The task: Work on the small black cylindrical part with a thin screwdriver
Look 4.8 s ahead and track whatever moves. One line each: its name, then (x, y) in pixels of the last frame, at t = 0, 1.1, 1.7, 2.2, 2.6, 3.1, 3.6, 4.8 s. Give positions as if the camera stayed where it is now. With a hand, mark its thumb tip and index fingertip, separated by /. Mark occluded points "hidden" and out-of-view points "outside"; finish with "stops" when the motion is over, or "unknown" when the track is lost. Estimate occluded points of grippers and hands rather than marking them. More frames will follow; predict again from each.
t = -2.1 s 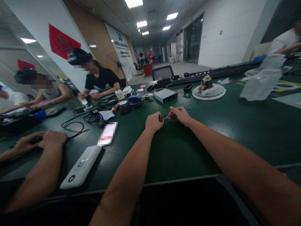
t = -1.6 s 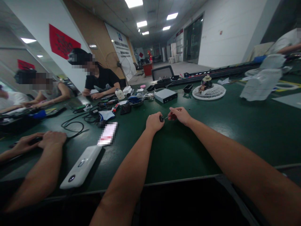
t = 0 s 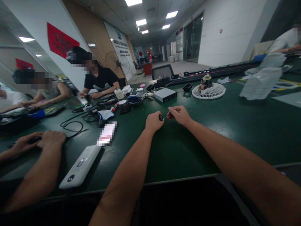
thin screwdriver: (170, 114) (169, 114) (170, 112) (177, 103) (177, 110) (176, 111) (178, 114) (178, 113)
small black cylindrical part: (161, 117) (159, 117) (162, 117) (160, 116) (160, 120) (161, 120) (163, 121) (168, 123)
small round end cap: hidden hidden hidden (176, 110) (175, 113) (173, 116) (172, 120) hidden
left hand: (163, 119)/(162, 118) (162, 118)/(161, 118) (159, 115)/(161, 115) (160, 118)/(161, 115) (162, 118)/(159, 121) (163, 120)/(160, 122) (165, 120)/(163, 122) (170, 124)/(168, 123)
right hand: (167, 107)/(168, 116) (168, 107)/(167, 113) (172, 103)/(170, 113) (178, 100)/(177, 106) (172, 115)/(173, 113) (174, 117)/(172, 115) (175, 117)/(175, 117) (169, 120)/(174, 116)

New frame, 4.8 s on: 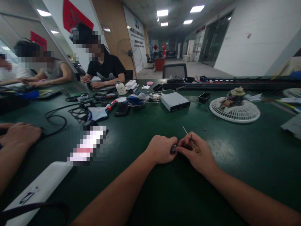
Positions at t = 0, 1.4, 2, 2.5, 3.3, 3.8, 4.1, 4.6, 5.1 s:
small black cylindrical part: (173, 149) (170, 140) (170, 141) stops
left hand: (176, 151)/(173, 148) (174, 138)/(169, 142) (172, 140)/(169, 143) stops
right hand: (177, 148)/(186, 145) (189, 132)/(181, 140) (189, 132)/(180, 140) (189, 132)/(181, 142) (187, 132)/(180, 142) (188, 132)/(182, 144) stops

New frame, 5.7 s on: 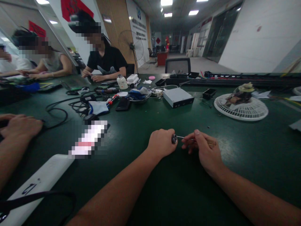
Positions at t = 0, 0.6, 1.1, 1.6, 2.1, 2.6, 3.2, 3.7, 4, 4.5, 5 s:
thin screwdriver: (195, 140) (194, 141) (193, 140) (201, 135) (191, 136) (192, 135) (196, 135) (199, 134) (203, 133) (201, 133) (196, 135)
small black cylindrical part: (174, 139) (172, 137) (172, 137) (174, 135) (174, 134) (174, 134) (177, 136) (177, 136) (178, 137) (180, 138) (172, 130)
small round end cap: hidden hidden hidden (191, 142) (183, 139) (185, 139) (182, 137) (184, 137) (184, 137) hidden hidden
left hand: (175, 138)/(172, 140) (174, 137)/(171, 138) (174, 136)/(170, 137) (175, 137)/(171, 134) (174, 137)/(171, 131) (174, 138)/(171, 131) (178, 139)/(176, 133) (178, 139)/(176, 134) (179, 140)/(179, 135) (180, 140)/(182, 134) (174, 131)/(174, 126)
right hand: (193, 130)/(185, 140) (192, 131)/(183, 141) (191, 132)/(182, 141) (201, 128)/(193, 137) (187, 143)/(184, 140) (188, 142)/(187, 139) (183, 141)/(190, 135) (186, 137)/(194, 135) (186, 137)/(199, 133) (184, 137)/(196, 133) (204, 126)/(189, 133)

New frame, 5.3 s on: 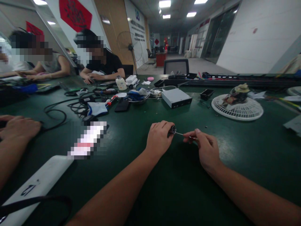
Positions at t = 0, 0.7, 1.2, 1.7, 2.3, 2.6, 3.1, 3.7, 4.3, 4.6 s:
thin screwdriver: (193, 137) (194, 137) (193, 139) (185, 140) (185, 140) (186, 139) (195, 134) (198, 134) (196, 134) (195, 133)
small black cylindrical part: (172, 131) (172, 133) (172, 134) (169, 130) (170, 131) (171, 132) (175, 135) stops
left hand: (172, 132)/(175, 127) (171, 132)/(174, 130) (170, 132)/(171, 131) (169, 131)/(168, 128) (170, 134)/(172, 128) (171, 133)/(174, 126) (175, 137)/(179, 130) (179, 139)/(179, 133) stops
right hand: (194, 128)/(183, 136) (195, 128)/(185, 136) (194, 128)/(185, 138) (181, 142)/(176, 142) (185, 146)/(177, 142) (183, 144)/(179, 142) (183, 138)/(188, 138) (184, 136)/(193, 136) (182, 137)/(191, 135) (185, 131)/(186, 130)

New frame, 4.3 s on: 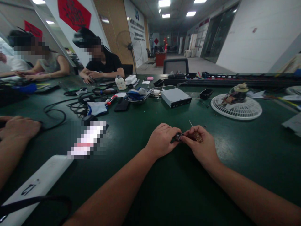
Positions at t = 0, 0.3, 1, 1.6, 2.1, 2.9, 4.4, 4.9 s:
thin screwdriver: (195, 133) (194, 132) (194, 136) (195, 135) (196, 135) (196, 136) (195, 134) (187, 137)
small black cylindrical part: (177, 137) (176, 136) (171, 133) (172, 134) (173, 134) (173, 135) (123, 123) (177, 137)
left hand: (179, 140)/(180, 134) (178, 138)/(179, 133) (171, 134)/(172, 130) (172, 134)/(175, 131) (173, 135)/(176, 130) (173, 135)/(176, 131) (122, 123)/(114, 123) (175, 136)/(172, 135)
right hand: (181, 137)/(191, 135) (184, 130)/(186, 129) (193, 126)/(186, 135) (194, 126)/(187, 134) (195, 125)/(188, 134) (198, 124)/(189, 135) (191, 127)/(185, 134) (183, 140)/(180, 140)

